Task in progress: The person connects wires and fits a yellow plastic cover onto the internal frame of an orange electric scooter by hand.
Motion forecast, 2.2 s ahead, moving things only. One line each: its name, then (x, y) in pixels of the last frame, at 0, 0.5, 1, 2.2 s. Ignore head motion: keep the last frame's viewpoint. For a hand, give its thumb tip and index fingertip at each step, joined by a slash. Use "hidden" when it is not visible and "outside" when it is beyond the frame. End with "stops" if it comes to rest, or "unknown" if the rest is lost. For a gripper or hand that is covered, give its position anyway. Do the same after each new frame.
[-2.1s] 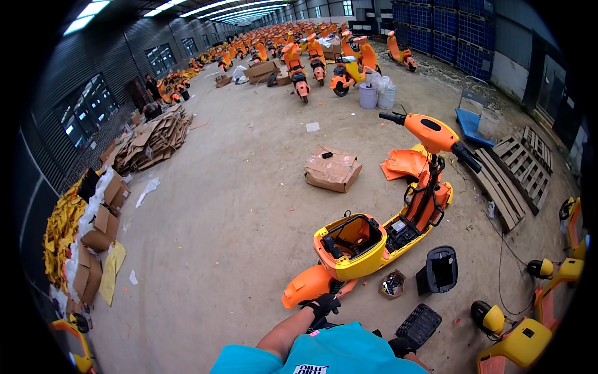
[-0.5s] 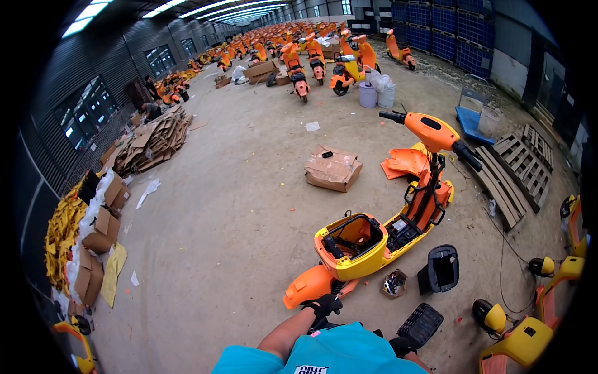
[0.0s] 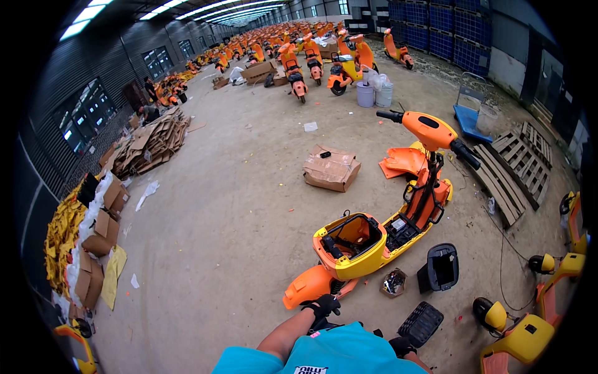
left hand: (343, 303)/(341, 307) (343, 306)/(341, 307) (342, 304)/(340, 306) (329, 264)/(332, 267)
right hand: (387, 349)/(391, 349) (388, 349)/(391, 349) (388, 347)/(392, 347) (391, 330)/(393, 331)

